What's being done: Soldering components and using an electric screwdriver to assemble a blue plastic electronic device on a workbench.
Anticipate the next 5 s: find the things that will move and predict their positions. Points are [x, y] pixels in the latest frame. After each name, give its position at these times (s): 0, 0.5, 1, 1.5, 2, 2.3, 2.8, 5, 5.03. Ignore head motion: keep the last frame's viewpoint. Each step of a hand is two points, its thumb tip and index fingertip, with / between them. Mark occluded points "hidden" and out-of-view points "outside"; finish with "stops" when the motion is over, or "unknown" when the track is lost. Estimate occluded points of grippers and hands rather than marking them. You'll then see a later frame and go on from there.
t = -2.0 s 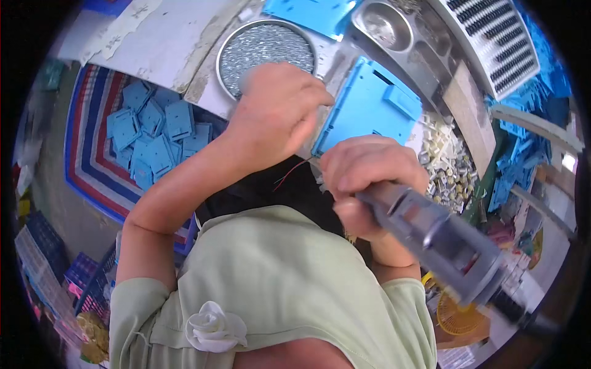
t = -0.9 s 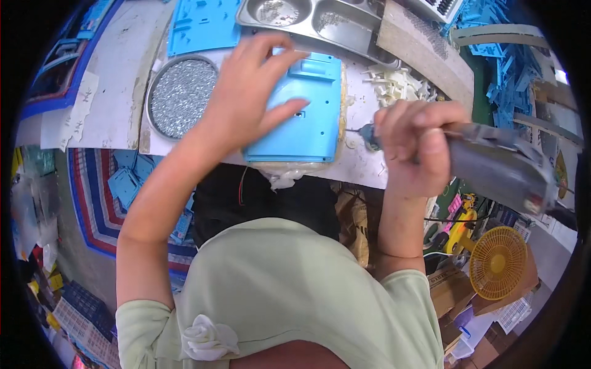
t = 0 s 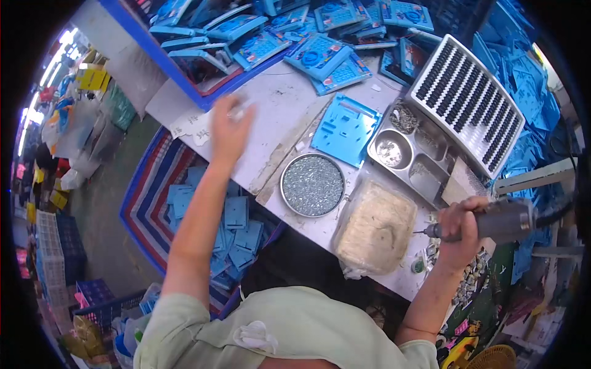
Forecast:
grey electric screwdriver: [489, 223] [499, 171] stops
open blue device housing with circuit board: [319, 55] [296, 35] [372, 205] [375, 224] stops
left hand: [256, 113]/[242, 104] [287, 12]/[282, 9] [333, 211]/[332, 182] [337, 254]/[350, 226] [345, 253]/[359, 236] [339, 251]/[350, 239] [334, 248]/[344, 236] [374, 268]/[387, 257] [368, 273]/[383, 264]
right hand: [467, 216]/[468, 200] [464, 241]/[497, 228] [410, 204]/[391, 190] [400, 217]/[412, 216] [395, 221]/[400, 221] [394, 220]/[398, 222] [393, 219]/[397, 219] [394, 295]/[389, 274] [387, 310]/[381, 288]

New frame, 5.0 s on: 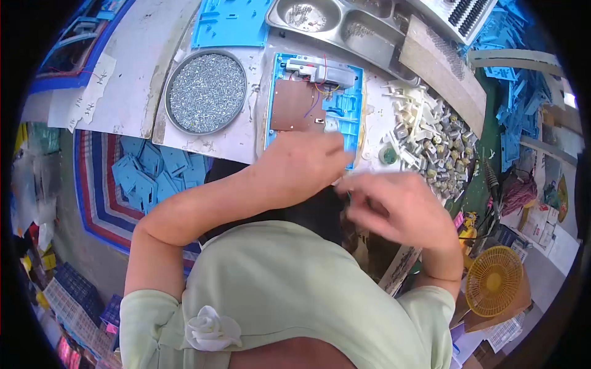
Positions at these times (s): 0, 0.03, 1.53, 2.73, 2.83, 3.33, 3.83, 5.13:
white plastic latch piece: hidden hidden hidden hidden hidden [426, 117] [425, 94] [410, 56]
left hand: [330, 173]/[344, 155] [325, 180]/[341, 164] [264, 169]/[272, 160] [259, 165]/[269, 152] [259, 166]/[270, 152] [370, 29]/[366, 28] [407, 50]/[406, 39] [394, 20]/[368, 41]
right hand: [365, 208]/[351, 179] [359, 234]/[343, 203] outside [376, 121]/[379, 107] [397, 105]/[398, 98] [421, 114]/[426, 111] [425, 71]/[413, 78] [392, 47]/[393, 42]

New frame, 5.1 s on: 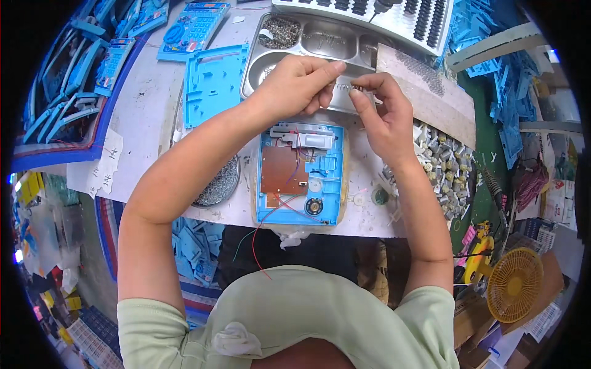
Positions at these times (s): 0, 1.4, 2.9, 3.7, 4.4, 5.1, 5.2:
white plastic latch piece: [372, 97] hidden [315, 234] [335, 188] [314, 182] [320, 183] [321, 183]
small metal motor with white lever: hidden hidden hidden hidden hidden [418, 170] [381, 187]
left hand: [346, 67]/[329, 96] [336, 83]/[326, 98] [313, 241]/[313, 248] [294, 181]/[295, 172] [295, 183]/[298, 176] [363, 206]/[359, 191] [381, 196]/[371, 184]
right hand: [352, 94]/[354, 87] [343, 104]/[351, 92] [328, 249]/[326, 234] [346, 200]/[346, 185] [325, 191]/[322, 180] [415, 182]/[424, 170] [384, 201]/[395, 185]

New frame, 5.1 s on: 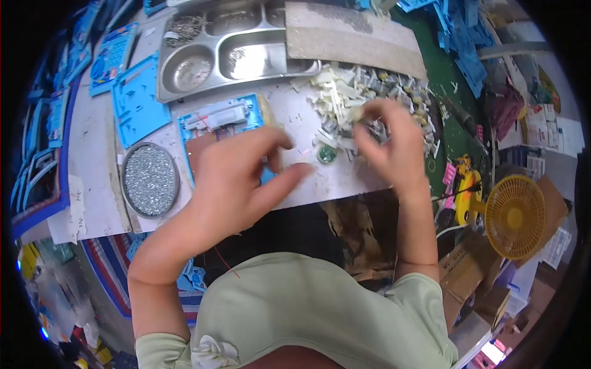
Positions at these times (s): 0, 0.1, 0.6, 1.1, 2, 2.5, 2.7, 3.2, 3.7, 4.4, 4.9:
small metal motor with white lever: [358, 114] [314, 143] [384, 124] [371, 153] [326, 151] [281, 186] [278, 187] [271, 197] [273, 193] [259, 133] [258, 133]
left hand: [294, 168]/[285, 153] [317, 153]/[303, 143] [380, 62]/[350, 72] [357, 30]/[344, 25] [248, 195]/[253, 186] [266, 207]/[259, 181] [267, 205]/[256, 184] [254, 204]/[248, 194] [251, 208]/[247, 192] [232, 185]/[231, 177] [204, 140]/[202, 127]
right hand: [359, 128]/[366, 112] [324, 157]/[326, 136] [380, 136]/[385, 128] [370, 157]/[379, 153] [342, 157]/[327, 144] [284, 204]/[269, 169] [280, 204]/[266, 171] [276, 204]/[266, 190] [281, 197]/[271, 190] [268, 138]/[263, 120] [275, 131]/[268, 116]

